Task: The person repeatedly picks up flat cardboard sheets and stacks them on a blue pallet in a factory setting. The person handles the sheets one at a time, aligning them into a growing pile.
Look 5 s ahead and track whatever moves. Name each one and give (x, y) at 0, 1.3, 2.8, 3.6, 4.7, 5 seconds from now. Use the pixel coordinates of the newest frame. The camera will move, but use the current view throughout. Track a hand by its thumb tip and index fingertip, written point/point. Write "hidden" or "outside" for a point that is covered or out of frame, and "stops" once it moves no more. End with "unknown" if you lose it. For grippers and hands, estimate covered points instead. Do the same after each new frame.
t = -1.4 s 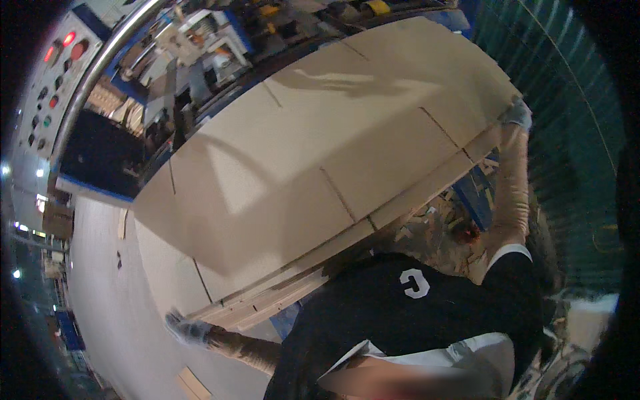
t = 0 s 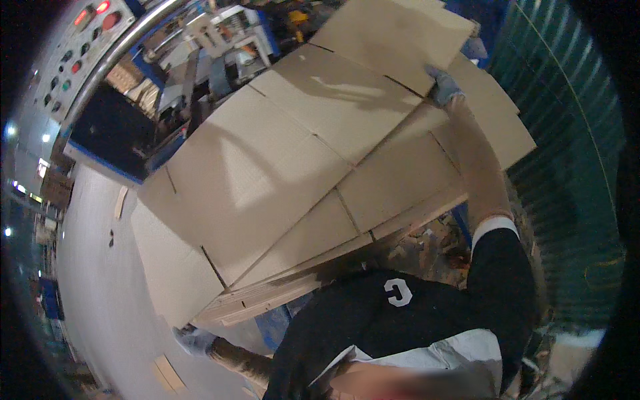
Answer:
slotted brown cardboard sheet: (315, 140) (290, 136) hidden hidden hidden hidden
slotted brown cardboard sheet: (375, 190) (375, 190) (341, 160) (315, 157) hidden hidden
slotted brown cardboard sheet: hidden hidden hidden (457, 109) (457, 109) (320, 157)
left hand: (173, 328)/(173, 321) (246, 222)/(244, 193) (169, 288)/(164, 288) (252, 256)/(257, 230) (85, 99)/(76, 100) (87, 108)/(80, 102)
right hand: (429, 79)/(430, 61) (411, 166)/(400, 137) (554, 95)/(559, 75) (389, 209)/(378, 191) (491, 156)/(492, 144) (508, 163)/(509, 154)

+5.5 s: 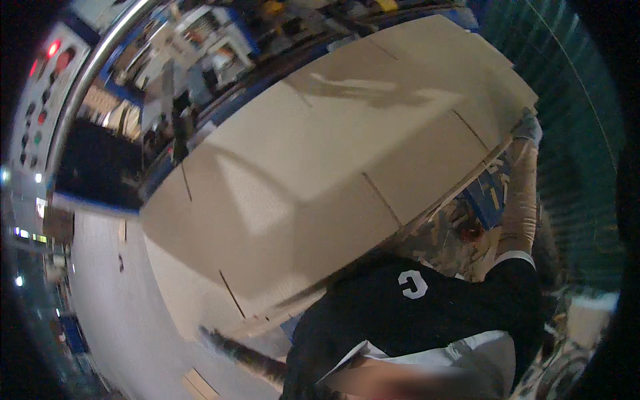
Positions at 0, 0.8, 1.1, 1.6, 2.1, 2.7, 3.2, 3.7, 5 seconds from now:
slotted brown cardboard sheet: (335, 155) (335, 167) (336, 182) (332, 192) (283, 112) hidden hidden hidden hidden
slotted brown cardboard sheet: hidden (353, 214) (353, 214) (353, 214) (353, 214) (340, 143) (323, 154) (320, 152) (284, 108)
left hand: (192, 322)/(188, 323) (156, 332)/(152, 326) (157, 313)/(155, 296) (272, 293)/(277, 268) (230, 193)/(215, 167) (205, 311)/(194, 320) (175, 338)/(170, 333) (118, 291)/(121, 282) (245, 183)/(230, 156)
right hand: (523, 104)/(523, 99) (521, 54)/(521, 42) (529, 129)/(538, 113) (440, 223)/(423, 208) (361, 131)/(354, 102) (527, 106)/(527, 106) (507, 116)/(512, 102) (514, 110)/(524, 109) (371, 131)/(360, 97)

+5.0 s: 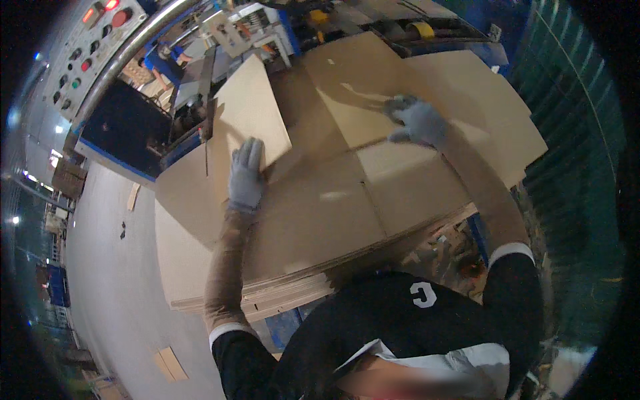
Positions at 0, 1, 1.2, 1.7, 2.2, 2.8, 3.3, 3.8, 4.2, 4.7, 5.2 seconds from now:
slotted brown cardboard sheet: (350, 190) (345, 164) (339, 163) (331, 214) (332, 165) (312, 61) hidden hidden hidden hidden hidden
slotted brown cardboard sheet: hidden hidden (319, 255) (319, 255) (319, 255) (319, 255) (338, 169) (346, 177) (336, 183) (326, 159) (308, 132)
left hand: (266, 170)/(258, 142) (158, 303)/(159, 295) (136, 303)/(129, 285) (217, 287)/(204, 274) (267, 254)/(268, 229) (215, 203)/(190, 202) (180, 283)/(177, 285) (175, 280)/(166, 274) (268, 281)/(271, 259) (283, 261)/(292, 238) (244, 206)/(243, 179)
right hand: (391, 143)/(385, 111) (527, 138)/(528, 127) (537, 134)/(538, 131) (496, 218)/(501, 202) (421, 217)/(412, 189) (434, 120)/(443, 105) (527, 150)/(531, 143) (553, 141)/(559, 125) (415, 251)/(406, 238) (410, 214)/(398, 176) (372, 200)/(368, 166)

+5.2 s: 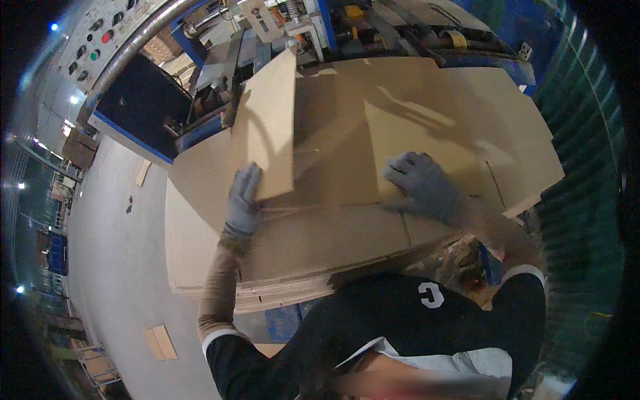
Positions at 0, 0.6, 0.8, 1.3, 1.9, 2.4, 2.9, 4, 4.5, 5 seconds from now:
slotted brown cardboard sheet: (335, 130) (347, 100) (347, 81) hidden hidden hidden hidden hidden hidden hidden
slotted brown cardboard sheet: (350, 230) (350, 230) (350, 230) (379, 165) (382, 191) (361, 171) (342, 98) hidden hidden hidden
slotted brown cardboard sheet: hidden hidden hidden hidden hidden (512, 141) (512, 141) (399, 158) (395, 172) (363, 202)
left hand: (260, 196)/(262, 169) (272, 148)/(262, 125) (233, 168)/(210, 160) (178, 268)/(175, 263) (183, 277)/(178, 265) (284, 258)/(297, 234) (280, 146)/(266, 122) (173, 276)/(170, 275) (124, 274)/(128, 264) (231, 288)/(222, 269)
right hand: (390, 206)/(391, 172) (385, 141)/(390, 116) (421, 132)/(428, 113) (527, 173)/(532, 166) (536, 201)/(546, 188) (448, 239)/(442, 218) (409, 128)/(412, 105) (542, 174)/(546, 166) (550, 162)/(549, 158) (460, 261)/(452, 246)

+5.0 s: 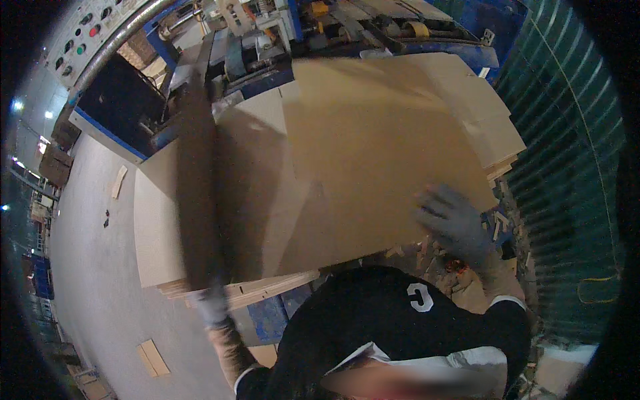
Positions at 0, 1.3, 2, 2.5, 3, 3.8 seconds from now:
slotted brown cardboard sheet: (335, 165) (314, 79) hidden hidden hidden hidden
slotted brown cardboard sheet: (485, 115) (485, 115) (344, 142) (343, 145) (338, 164) (305, 81)
left hand: (212, 275)/(202, 256) (249, 134)/(234, 113) (159, 257)/(157, 270) (140, 269)/(133, 260) (261, 261)/(268, 232) (253, 130)/(229, 108)
right hand: (437, 222)/(427, 207) (358, 111)/(360, 94) (486, 152)/(494, 139) (510, 138)/(516, 126) (422, 226)/(414, 215) (372, 102)/(372, 85)

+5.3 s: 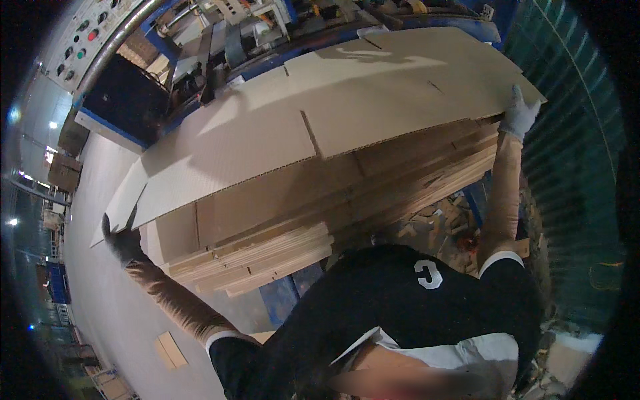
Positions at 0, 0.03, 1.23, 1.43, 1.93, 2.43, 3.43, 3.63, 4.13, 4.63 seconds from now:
slotted brown cardboard sheet: (325, 105) (323, 106) (326, 115) (314, 88) (298, 28) hidden hidden hidden hidden hidden
slotted brown cardboard sheet: (320, 180) (320, 180) (320, 180) (320, 180) (320, 180) (342, 132) (334, 126) (315, 93) (298, 37) hidden
slotted brown cardboard sheet: hidden hidden hidden hidden hidden hidden (467, 79) (467, 79) (467, 79) (337, 116)
left hand: (114, 219)/(119, 211) (117, 222)/(120, 214) (266, 208)/(269, 180) (261, 165)/(256, 136) (186, 209)/(164, 216) (191, 247)/(178, 253) (274, 217)/(278, 190) (262, 169)/(255, 143) (217, 181)/(191, 184) (161, 242)/(165, 242)
right hand: (510, 85)/(527, 90) (513, 86)/(527, 91) (415, 163)/(406, 138) (396, 120)/(388, 93) (515, 97)/(517, 102) (547, 104)/(546, 96) (408, 184)/(392, 174) (382, 137)/(371, 123) (406, 98)/(410, 84) (512, 109)/(509, 102)

